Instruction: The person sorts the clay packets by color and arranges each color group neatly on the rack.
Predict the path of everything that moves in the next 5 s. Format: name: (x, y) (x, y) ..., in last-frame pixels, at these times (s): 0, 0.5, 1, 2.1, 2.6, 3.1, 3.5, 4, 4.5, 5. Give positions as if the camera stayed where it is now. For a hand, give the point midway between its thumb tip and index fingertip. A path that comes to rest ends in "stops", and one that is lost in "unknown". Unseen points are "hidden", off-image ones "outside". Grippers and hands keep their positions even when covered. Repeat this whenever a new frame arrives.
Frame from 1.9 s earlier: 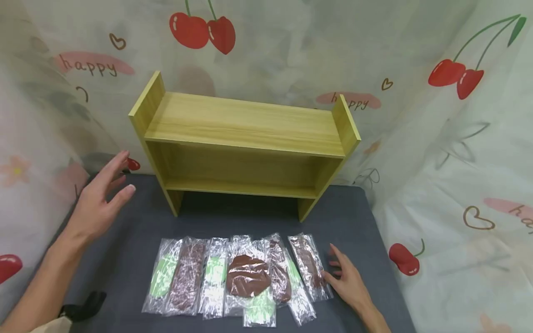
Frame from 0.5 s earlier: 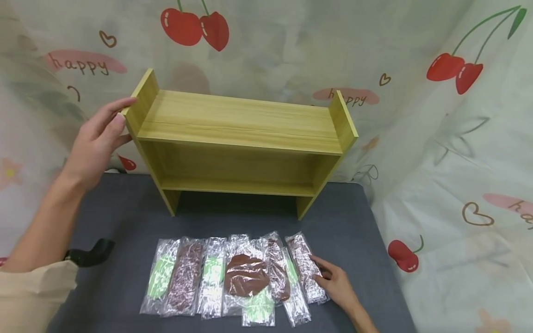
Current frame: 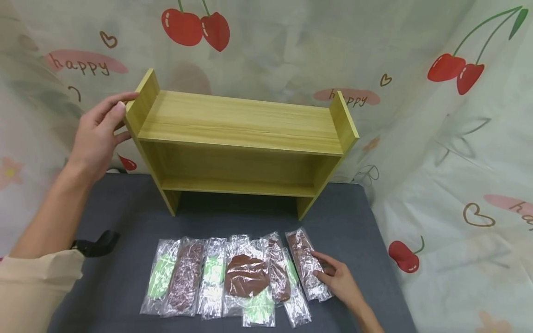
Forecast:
oblong brown clay packet: (307, 265) (303, 256) (291, 246) (262, 220) (248, 192) (237, 166) (220, 146) (207, 128) (194, 121) (176, 119)
right hand: (310, 258) (307, 252) (298, 243) (275, 219) (259, 189) (249, 164) (232, 144) (218, 124) (203, 121) (185, 121)

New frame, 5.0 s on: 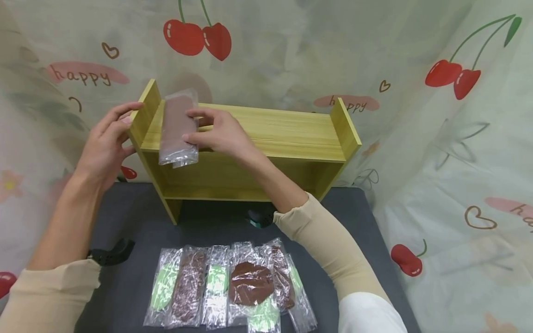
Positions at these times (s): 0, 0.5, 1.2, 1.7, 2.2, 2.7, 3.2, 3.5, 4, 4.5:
right hand: (188, 129) (182, 128) (185, 124) (194, 133) (212, 150) (237, 171) (254, 196) (261, 211) (270, 231) (279, 243)

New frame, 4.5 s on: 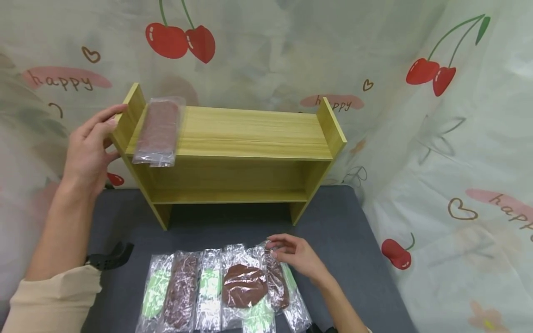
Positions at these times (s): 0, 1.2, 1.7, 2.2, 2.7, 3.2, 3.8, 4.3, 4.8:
round brown clay packet: (244, 286) (245, 285) (244, 285) (239, 288) (235, 290) (230, 294) (229, 294) (229, 291) (233, 277)
right hand: (270, 243) (269, 267) (267, 271) (259, 273) (254, 276) (248, 279) (243, 279) (244, 276) (249, 264)

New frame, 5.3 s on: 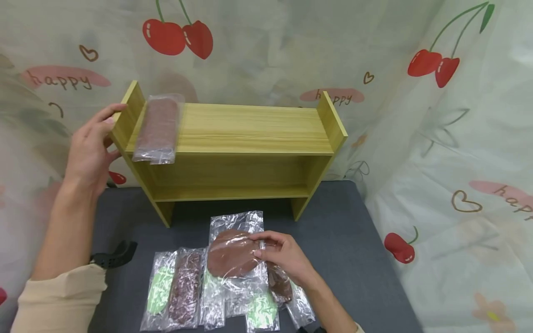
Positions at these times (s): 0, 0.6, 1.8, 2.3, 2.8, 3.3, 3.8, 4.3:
round brown clay packet: (234, 254) (233, 232) (235, 167) (232, 147) (227, 136) (221, 130) (219, 128) (220, 125)
right hand: (253, 243) (256, 222) (262, 166) (256, 148) (249, 137) (241, 131) (240, 128) (242, 127)

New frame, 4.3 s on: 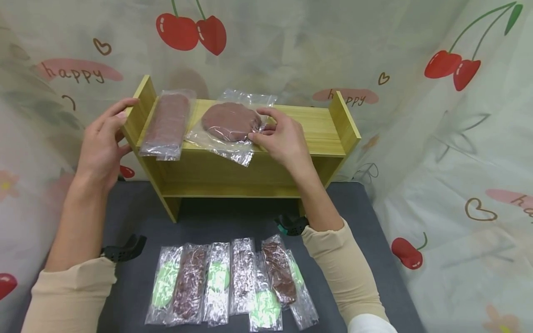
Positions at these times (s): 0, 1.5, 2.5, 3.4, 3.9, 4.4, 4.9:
right hand: (253, 125) (274, 143) (295, 188) (296, 231) (294, 249) (291, 261) (290, 268)

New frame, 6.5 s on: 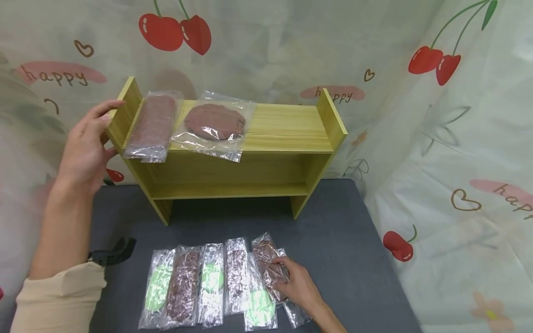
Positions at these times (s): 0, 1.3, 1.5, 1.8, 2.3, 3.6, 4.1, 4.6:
oblong brown clay packet: (270, 267) (269, 248) (269, 242) (271, 236) (275, 225) (289, 203) (292, 178) (290, 153)
right hand: (274, 268) (272, 248) (273, 244) (275, 239) (280, 230) (296, 206) (298, 182) (293, 158)

